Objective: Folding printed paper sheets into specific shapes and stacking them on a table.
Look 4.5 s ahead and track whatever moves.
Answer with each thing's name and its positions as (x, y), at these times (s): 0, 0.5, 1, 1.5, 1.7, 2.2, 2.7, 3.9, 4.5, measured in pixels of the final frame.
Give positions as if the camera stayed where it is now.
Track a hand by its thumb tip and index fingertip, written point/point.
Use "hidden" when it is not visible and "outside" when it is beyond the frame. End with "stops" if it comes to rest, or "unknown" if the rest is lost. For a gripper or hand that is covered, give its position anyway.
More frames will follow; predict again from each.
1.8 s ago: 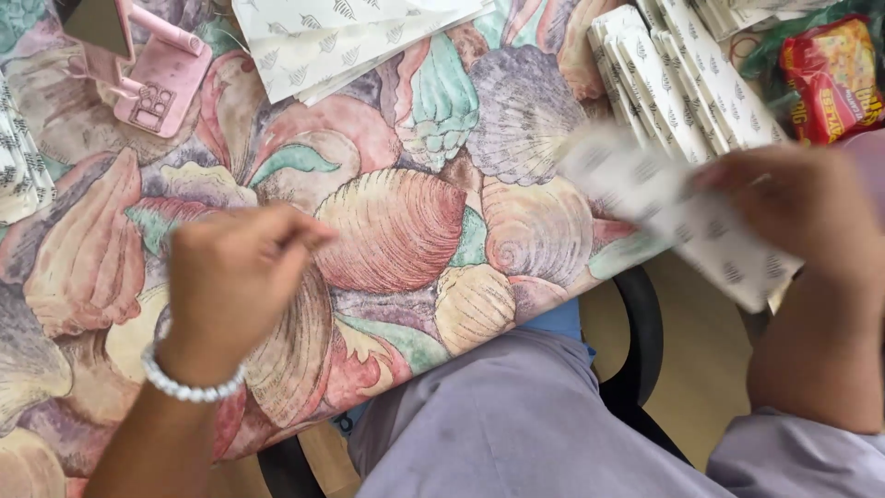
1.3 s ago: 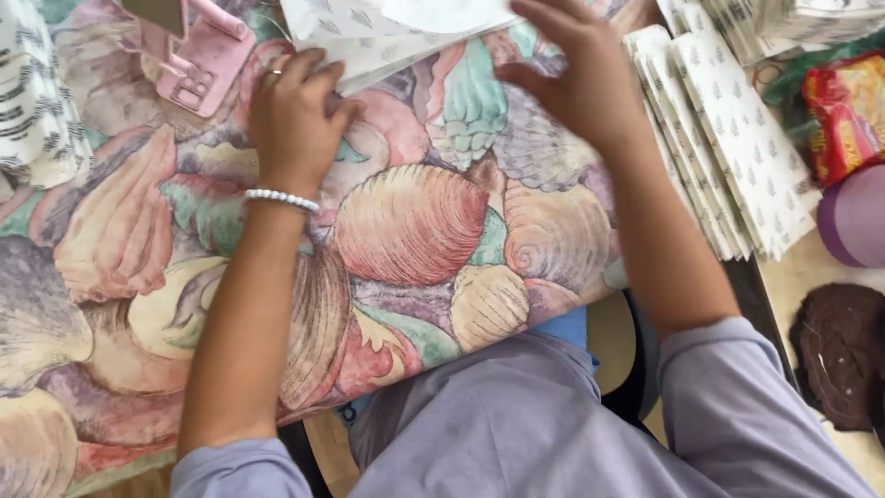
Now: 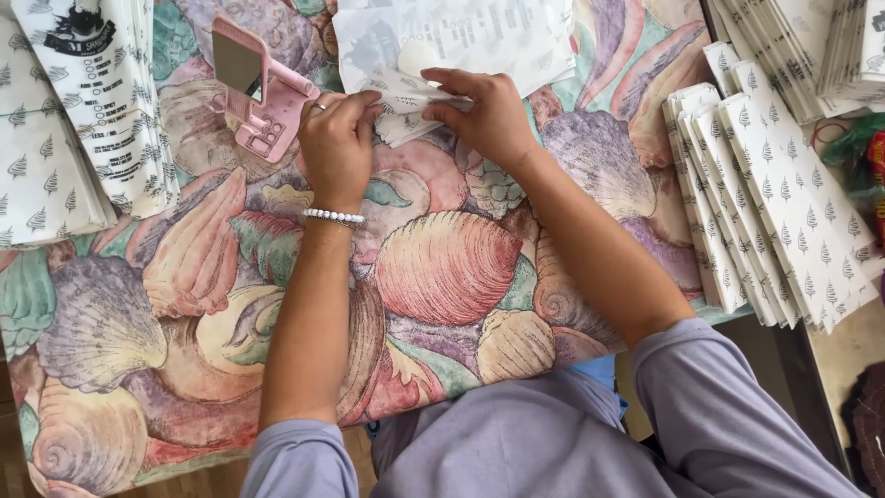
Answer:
bunch of printed paper sheets: (454, 48) (448, 55) (443, 168) (429, 197) (453, 226) (467, 251) (473, 244) (494, 244) (478, 245)
small round white jar: (418, 57) (418, 57) (428, 147) (432, 118) (448, 7) (422, 36) hidden hidden hidden
left hand: (378, 104)/(380, 92) (387, 103)/(372, 96) (375, 171)/(311, 145) (382, 205)/(364, 177) (393, 238)/(390, 192) (413, 238)/(406, 206) (386, 238)/(380, 205) (353, 216)/(362, 201) (382, 225)/(388, 213)
right hand: (426, 111)/(426, 74) (423, 108)/(420, 70) (430, 232)/(416, 224) (423, 145)/(419, 96) (437, 22)/outside (492, 242)/(460, 134) (482, 223)/(487, 131) (493, 205)/(500, 170) (487, 212)/(491, 172)

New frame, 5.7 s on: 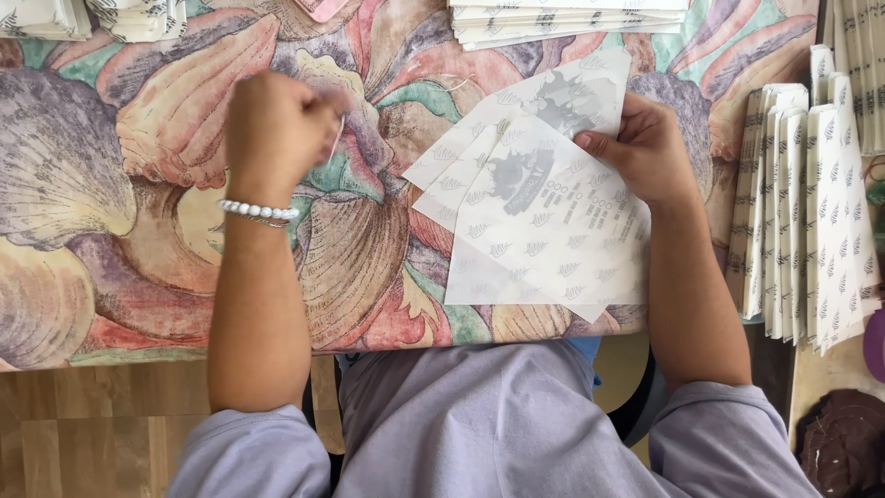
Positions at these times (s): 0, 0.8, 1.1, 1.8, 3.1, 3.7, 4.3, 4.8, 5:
bunch of printed paper sheets: (542, 194) (539, 194) (530, 183) (580, 181) (562, 181) (549, 230) (557, 215) (539, 214) (526, 219)
left hand: (337, 89)/(329, 143) (503, 114)/(486, 78) (459, 134)/(463, 117) (451, 211)/(458, 198) (424, 211)/(440, 194) (473, 212)/(477, 213) (450, 215)/(468, 205) (447, 200)/(461, 195) (448, 207)/(461, 189)
right hand: (578, 139)/(575, 105) (577, 154)/(571, 120) (609, 227)/(623, 117) (636, 203)/(743, 159) (630, 205)/(727, 164) (626, 210)/(717, 162) (629, 213)/(724, 171) (611, 215)/(676, 167) (617, 214)/(661, 169)

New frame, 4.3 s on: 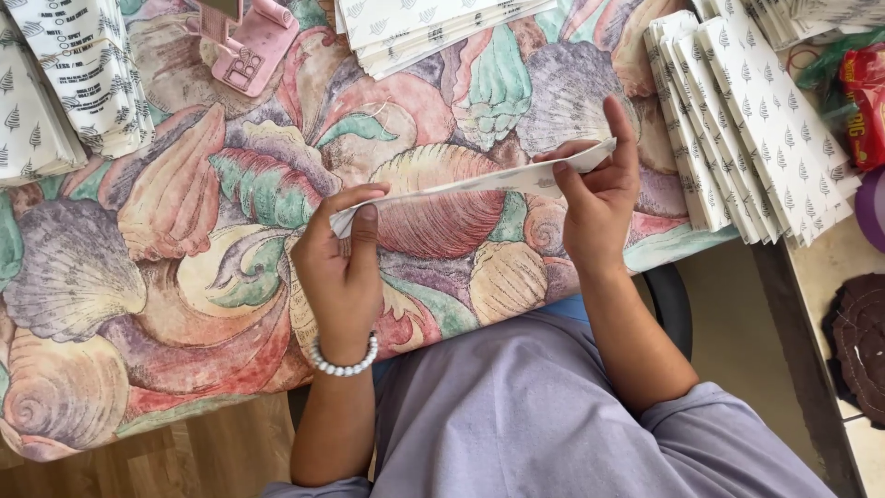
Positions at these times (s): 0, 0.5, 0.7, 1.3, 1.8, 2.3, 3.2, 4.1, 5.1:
bunch of printed paper sheets: (473, 184) (460, 189) (454, 198) (450, 166) (439, 176) (463, 179) (439, 167) (468, 215) (468, 218)
left hand: (365, 204)/(377, 192) (360, 194)/(369, 186) (365, 199)/(374, 183) (339, 188)/(346, 186) (329, 194)/(342, 196) (348, 213)/(357, 194) (354, 209)/(357, 201) (391, 164)/(394, 152) (389, 166)/(393, 162)
right hand: (554, 168)/(615, 103) (544, 177)/(579, 115) (550, 174)/(570, 122) (545, 162)/(563, 128) (550, 175)/(565, 143) (532, 177)/(551, 151) (495, 131)/(500, 98) (447, 137)/(450, 136) (454, 150)/(441, 154)

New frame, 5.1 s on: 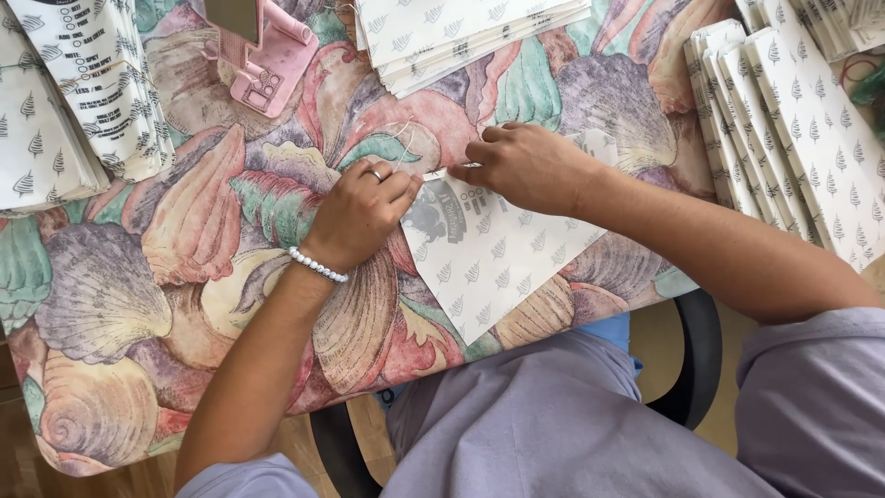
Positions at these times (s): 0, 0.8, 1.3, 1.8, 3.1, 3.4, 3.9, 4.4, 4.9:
bunch of printed paper sheets: (495, 242) (499, 248) (512, 231) (503, 234) (507, 234) stops
left hand: (413, 189)/(418, 184) (429, 204)/(450, 165) (431, 208)/(448, 169) (432, 212)/(455, 169) (461, 208)/(485, 164) (455, 210)/(474, 166) (465, 207)/(495, 157) stops
right hand: (482, 172)/(467, 174) (487, 175)/(471, 178) (569, 138)/(546, 142) (566, 165)/(532, 157) (560, 157)/(578, 163) (589, 159)/(591, 158) (556, 157)/(549, 149) (546, 161)/(558, 160) (567, 167)/(551, 162)

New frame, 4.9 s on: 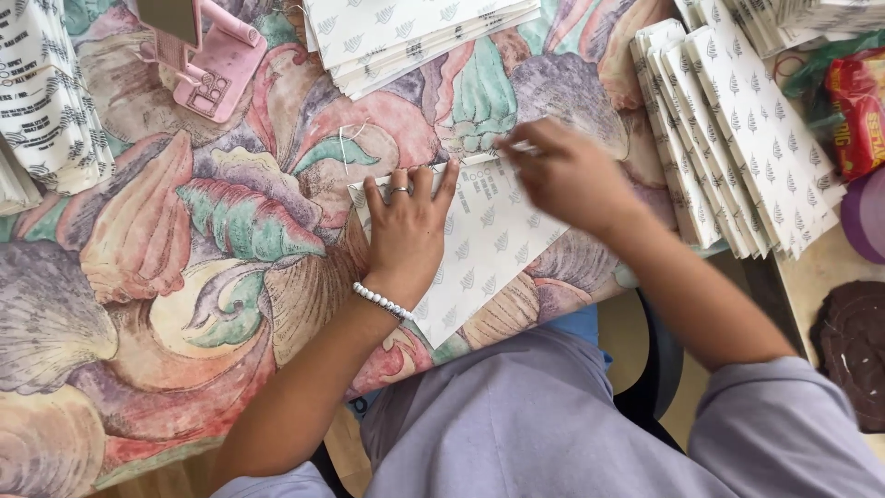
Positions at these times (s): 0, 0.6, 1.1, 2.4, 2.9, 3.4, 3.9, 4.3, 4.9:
bunch of printed paper sheets: (473, 232) (462, 235) (467, 234) (516, 187) (452, 109) (506, 220) (492, 190) (507, 203) (502, 207)
left hand: (425, 210)/(452, 163) (386, 215)/(402, 175) (384, 216)/(408, 176) (495, 166)/(480, 152) (405, 187)/(406, 174) (415, 226)/(402, 196) (384, 213)/(387, 206) (415, 271)/(422, 254) (418, 278)/(415, 273)
right hand: (524, 166)/(508, 162) (506, 166)/(500, 165) (548, 162)/(538, 164) (582, 161)/(610, 68) (493, 148)/(502, 141) (514, 180)/(524, 160) (458, 286)/(454, 278) (456, 290)/(447, 276) (447, 265)/(454, 265)

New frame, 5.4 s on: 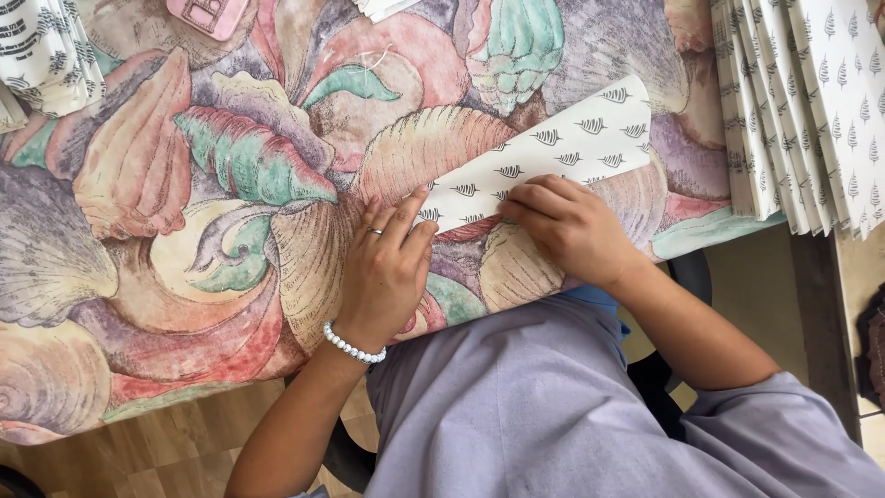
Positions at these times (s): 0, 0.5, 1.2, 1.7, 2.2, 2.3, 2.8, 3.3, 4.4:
bunch of printed paper sheets: (532, 162) (529, 160) (533, 161) (533, 161) (541, 155) (544, 143) (522, 164) (533, 155) (534, 157)
left hand: (430, 235)/(432, 227) (431, 236)/(437, 225) (424, 237)/(439, 227) (426, 241)/(439, 226) (427, 243)/(440, 232) (426, 240)/(438, 231) (431, 244)/(480, 211) (425, 244)/(474, 216) (423, 242)/(470, 216)
right hand: (517, 208)/(507, 212) (549, 197)/(542, 200) (575, 196)/(566, 192) (582, 193)/(578, 188) (465, 203)/(440, 186) (484, 193)/(458, 183) (603, 109)/(595, 69) (607, 183)/(589, 188) (566, 114)/(568, 94)

